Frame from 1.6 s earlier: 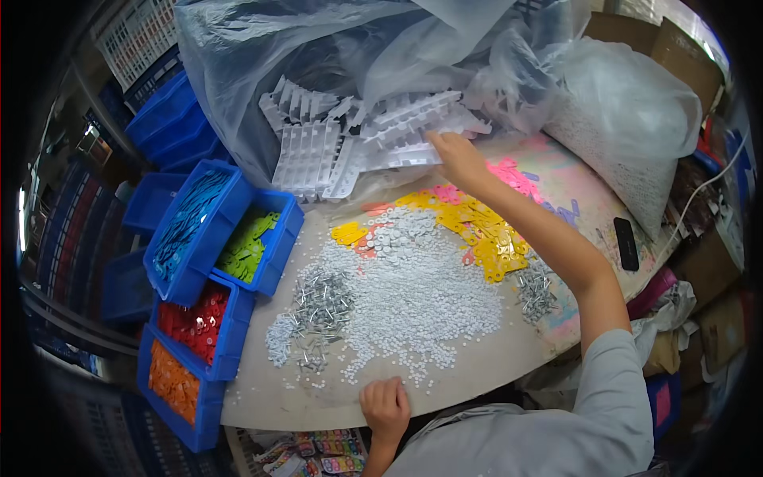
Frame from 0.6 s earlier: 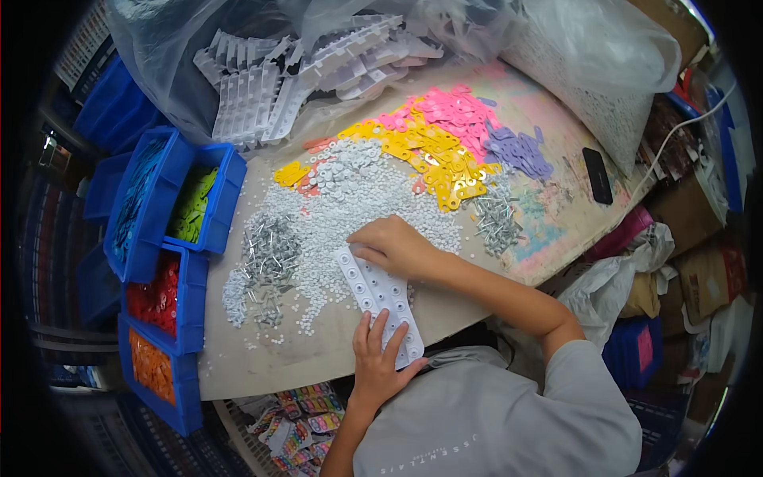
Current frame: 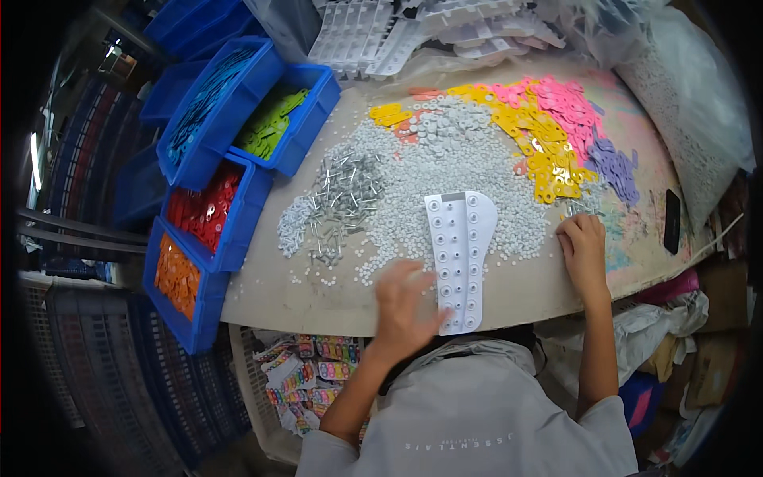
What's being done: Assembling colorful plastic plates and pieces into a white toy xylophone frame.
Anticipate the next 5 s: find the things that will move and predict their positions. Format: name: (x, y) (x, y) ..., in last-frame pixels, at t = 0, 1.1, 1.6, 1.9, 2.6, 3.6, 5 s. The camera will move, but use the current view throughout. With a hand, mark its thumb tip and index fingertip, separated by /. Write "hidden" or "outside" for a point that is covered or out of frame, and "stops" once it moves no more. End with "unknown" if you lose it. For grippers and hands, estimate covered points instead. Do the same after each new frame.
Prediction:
left hand: (446, 306)/(436, 278) (353, 239)/(352, 233) (427, 223)/(418, 221) (451, 213)/(441, 207) (459, 223)/(451, 216) (344, 236)/(337, 239) (438, 242)/(438, 236)
right hand: (563, 236)/(564, 233) (457, 205)/(455, 193) (494, 206)/(489, 193) (567, 228)/(571, 212) (571, 222)/(571, 214) (582, 218)/(586, 218) (462, 258)/(465, 252)

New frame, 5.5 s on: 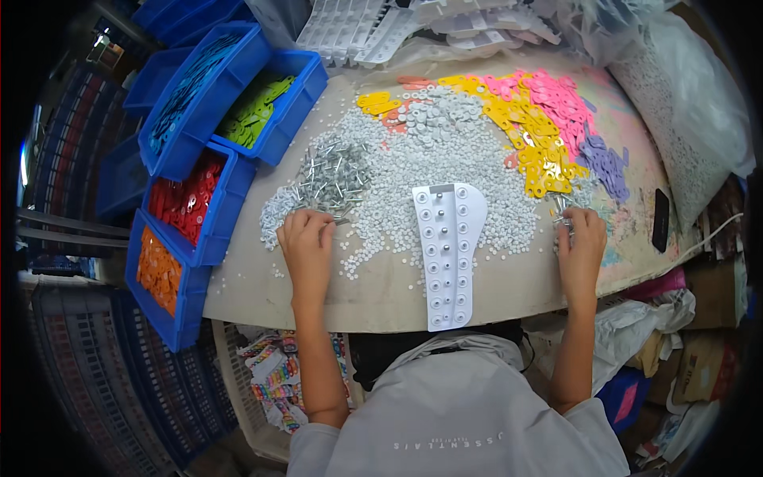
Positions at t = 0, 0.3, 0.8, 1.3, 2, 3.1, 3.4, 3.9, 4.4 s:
left hand: (329, 225)/(327, 222) (334, 227)/(333, 223) (332, 227)/(330, 221) (332, 227)/(329, 224) (444, 261)/(443, 253) (426, 269)/(427, 259) (307, 230)/(306, 229) (318, 231)/(316, 226) (428, 284)/(428, 277)
right hand: (562, 228)/(566, 216) (566, 236)/(569, 226) (563, 234)/(565, 229) (559, 236)/(563, 232) (570, 229)/(569, 223) (452, 290)/(453, 281) (508, 257)/(508, 243) (565, 235)/(567, 228) (577, 228)/(577, 223)

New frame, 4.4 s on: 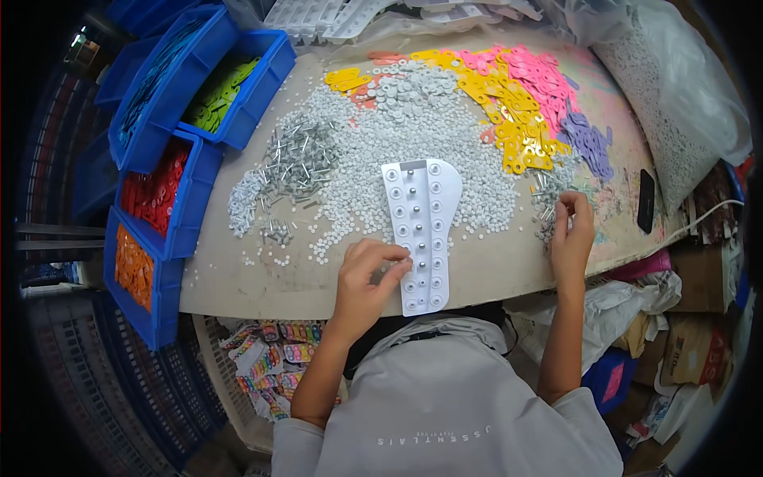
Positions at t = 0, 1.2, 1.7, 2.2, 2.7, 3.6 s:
left hand: (402, 267)/(402, 259) (325, 257)/(326, 252) (268, 206)/(267, 202) (286, 219)/(283, 217) (364, 150)/(363, 146) (389, 132)/(386, 126)
right hand: (559, 206)/(560, 202) (427, 302)/(434, 298) (422, 313)/(427, 307) (502, 185)/(503, 178) (445, 100)/(448, 96) (457, 132)/(454, 125)

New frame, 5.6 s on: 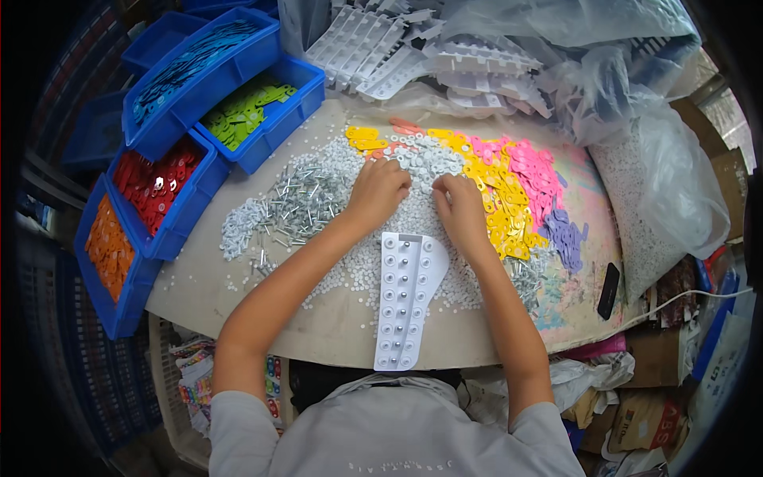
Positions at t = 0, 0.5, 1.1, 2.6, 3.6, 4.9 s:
left hand: (406, 191)/(406, 189) (405, 189)/(404, 189) (406, 187)/(404, 186) (388, 261)/(386, 256) (398, 191)/(396, 186) (366, 232)/(369, 228)
right hand: (437, 194)/(439, 190) (443, 200)/(448, 199) (431, 264)/(433, 258) (460, 258)/(460, 249) (432, 192)/(435, 185) (424, 282)/(427, 275)

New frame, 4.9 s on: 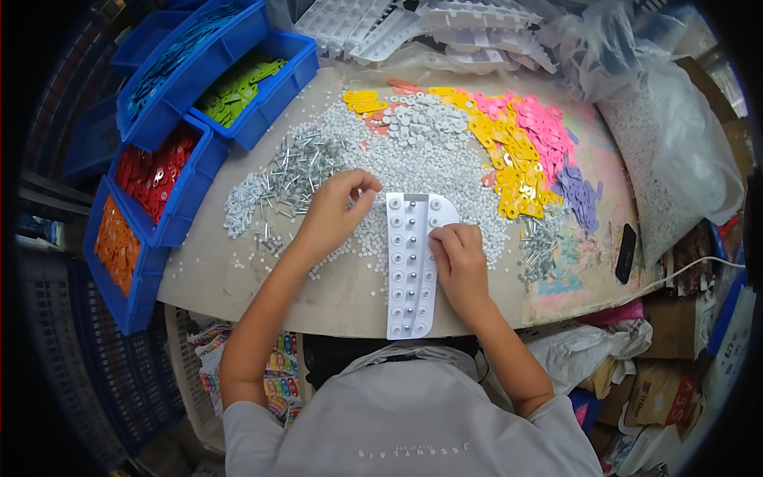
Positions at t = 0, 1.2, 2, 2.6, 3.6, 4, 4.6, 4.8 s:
left hand: (371, 196)/(374, 192) (393, 244)/(390, 239) (415, 148)/(419, 144) (393, 269)/(395, 262) (392, 263)/(393, 255) (389, 143)/(390, 137) (403, 156)/(402, 147) (393, 235)/(396, 228)
right hand: (434, 245)/(437, 237) (434, 244)/(438, 239) (450, 149)/(452, 143) (447, 257)/(446, 250) (430, 265)/(435, 260) (476, 210)/(477, 204) (461, 140)/(467, 138) (468, 159)/(473, 158)

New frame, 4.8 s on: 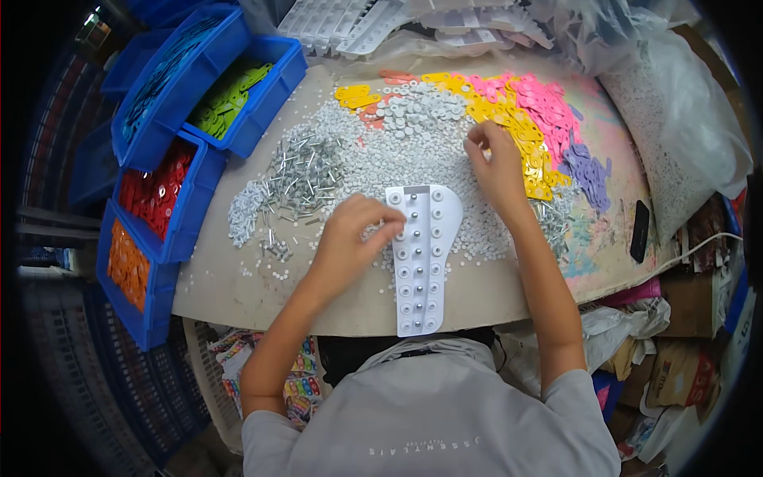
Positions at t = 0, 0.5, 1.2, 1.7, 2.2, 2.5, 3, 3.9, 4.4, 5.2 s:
left hand: (395, 231)/(397, 223) (404, 274)/(402, 267) (391, 173)/(388, 166) (399, 140)/(395, 132) (399, 139)/(397, 136) (390, 136)/(385, 131) (398, 298)/(400, 291) (399, 289)/(399, 284) (394, 134)/(394, 131) (388, 264)/(389, 258)
right hand: (467, 145)/(472, 143) (439, 272)/(439, 266) (437, 273)/(440, 269) (466, 166)/(466, 161) (423, 137)/(423, 133) (425, 139)/(425, 133) (452, 277)/(451, 271) (434, 294)/(433, 285) (475, 233)/(477, 227) (420, 134)/(422, 130)

